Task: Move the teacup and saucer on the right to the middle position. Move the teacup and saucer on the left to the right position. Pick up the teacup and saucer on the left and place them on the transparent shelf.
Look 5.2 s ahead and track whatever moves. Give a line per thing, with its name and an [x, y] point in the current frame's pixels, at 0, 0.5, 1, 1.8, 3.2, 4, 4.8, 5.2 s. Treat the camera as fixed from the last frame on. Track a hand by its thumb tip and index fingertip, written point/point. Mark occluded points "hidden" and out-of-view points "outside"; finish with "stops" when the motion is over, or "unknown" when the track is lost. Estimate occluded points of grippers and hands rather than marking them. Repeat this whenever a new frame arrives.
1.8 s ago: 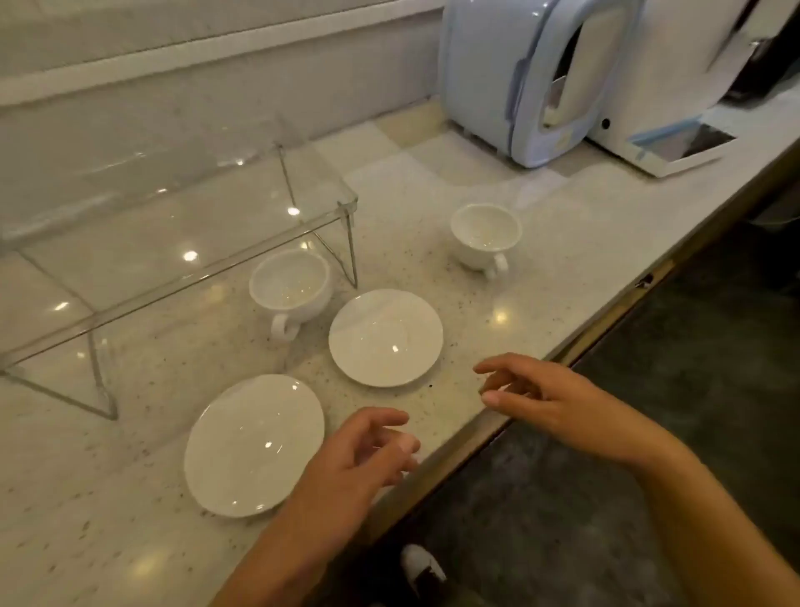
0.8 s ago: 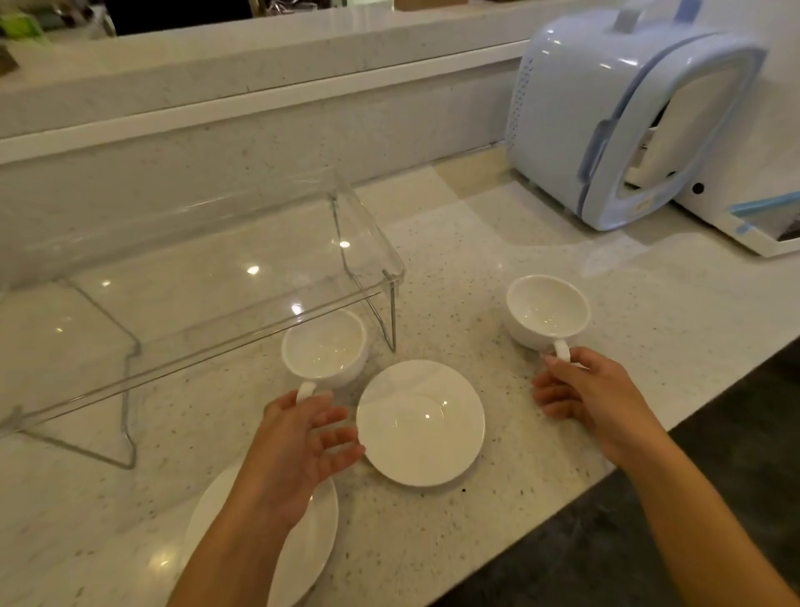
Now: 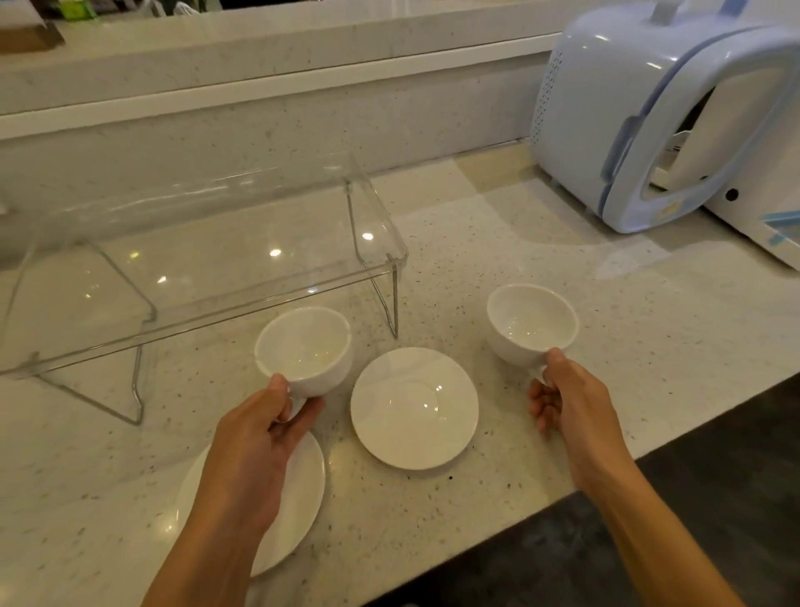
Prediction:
white teacup: [305, 350] [212, 431] [181, 478] [232, 480] [241, 480] [238, 484] [50, 272] [106, 208]
white teacup: [531, 324] [439, 369] [413, 387] [419, 383] [392, 398] stops
white saucer: [250, 501] [250, 501] [250, 501] [250, 501] [250, 501] [245, 512] [59, 317] [116, 244]
left hand: [278, 375]/[288, 411] [176, 491]/[207, 488] [141, 540]/[154, 604] [223, 542]/[246, 559] [159, 503]/[164, 493] [161, 507]/[195, 497] outside [21, 186]/[50, 216]
right hand: [552, 350]/[530, 383] [475, 403]/[458, 444] [449, 419]/[444, 461] [446, 419]/[440, 456] [392, 440]/[387, 449] [284, 439]/[290, 480] [113, 212]/[155, 261] [152, 168]/[184, 219]

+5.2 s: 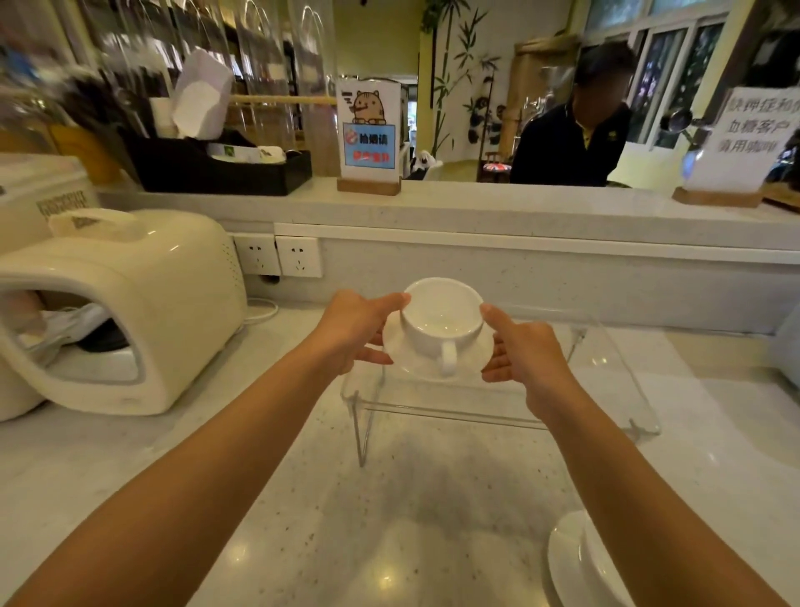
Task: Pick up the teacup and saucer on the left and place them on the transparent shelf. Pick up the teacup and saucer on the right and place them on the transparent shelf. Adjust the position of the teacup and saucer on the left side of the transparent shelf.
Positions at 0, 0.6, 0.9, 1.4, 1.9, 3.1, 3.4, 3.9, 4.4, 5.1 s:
white teacup: [602, 559] [602, 559] [602, 559] [602, 559] [635, 570] [617, 367] [581, 335] [559, 338] stops
white saucer: [594, 573] [594, 573] [594, 573] [594, 573] [613, 589] [598, 396] [573, 363] [557, 363] stops
left hand: [410, 294]/[403, 311] [410, 302]/[398, 321] [410, 303]/[398, 320] [545, 481]/[532, 465] [597, 549]/[580, 571] [566, 332]/[554, 355] [544, 305]/[526, 320] [514, 312]/[514, 329] [519, 317]/[513, 325] [441, 507]/[432, 474]
right hand: [482, 303]/[479, 337] [474, 311]/[476, 347] [479, 312]/[485, 344] [647, 429]/[631, 432] [680, 542]/[661, 553] [670, 353]/[644, 380] [623, 324]/[610, 349] [596, 324]/[586, 340] [592, 322]/[591, 343] [519, 347]/[510, 346]

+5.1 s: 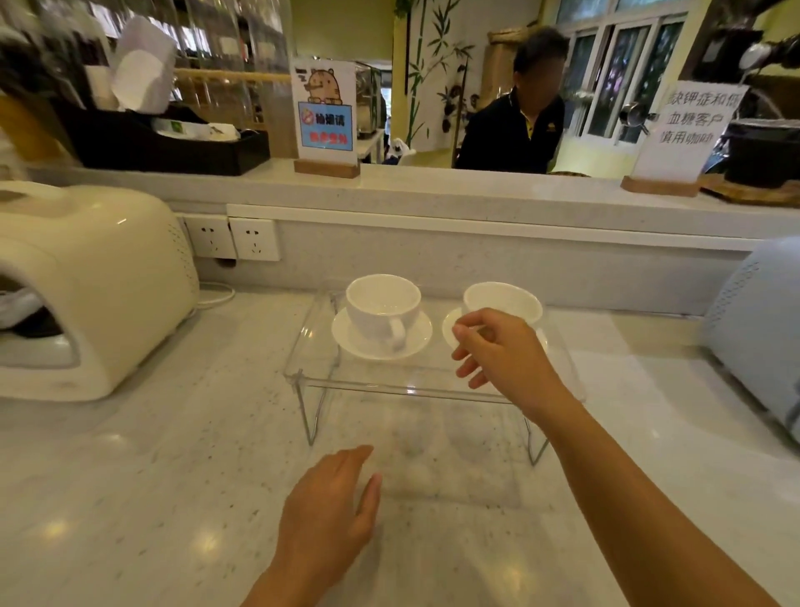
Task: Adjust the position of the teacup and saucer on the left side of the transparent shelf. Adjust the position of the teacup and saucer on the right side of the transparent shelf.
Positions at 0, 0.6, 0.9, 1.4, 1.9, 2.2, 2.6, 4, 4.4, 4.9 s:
white teacup: [382, 307] [382, 307] [384, 306] [371, 304] [364, 304] [361, 304] stops
white saucer: [381, 330] [381, 330] [380, 330] [367, 328] [360, 327] stops
left hand: [383, 477]/[377, 446] [361, 503]/[341, 447] [361, 504]/[341, 449] [365, 525]/[346, 503] [362, 527]/[342, 509] [363, 528]/[343, 511] [363, 530]/[343, 514] [368, 490]/[374, 493] [369, 492]/[362, 454] [382, 497]/[351, 497]
right hand: [457, 321]/[450, 321] [416, 329]/[420, 336] [416, 341]/[419, 343] [390, 346]/[396, 339] [386, 344]/[399, 318] [374, 344]/[392, 320] [376, 344]/[393, 320] [533, 355]/[533, 357] [524, 362]/[530, 346] [533, 364]/[541, 350]

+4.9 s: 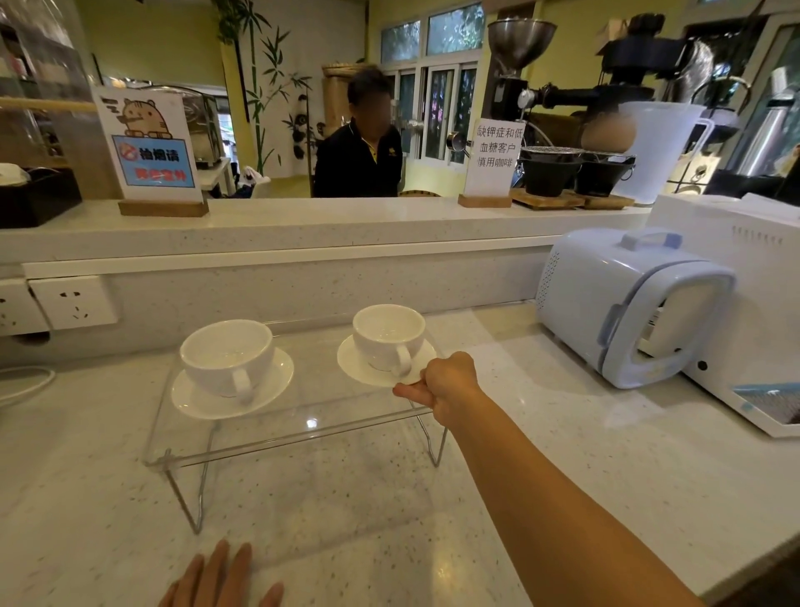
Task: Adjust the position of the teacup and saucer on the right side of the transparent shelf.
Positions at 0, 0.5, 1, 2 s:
white teacup: [389, 335] [389, 336] [389, 336] [390, 375]
white saucer: [386, 358] [387, 359] [386, 359] [388, 398]
left hand: [299, 561]/[263, 575] [300, 563]/outside [292, 559]/outside outside
right hand: [419, 374]/[423, 359] [414, 381]/[418, 365] [416, 383]/[416, 367] [451, 581]/[436, 577]

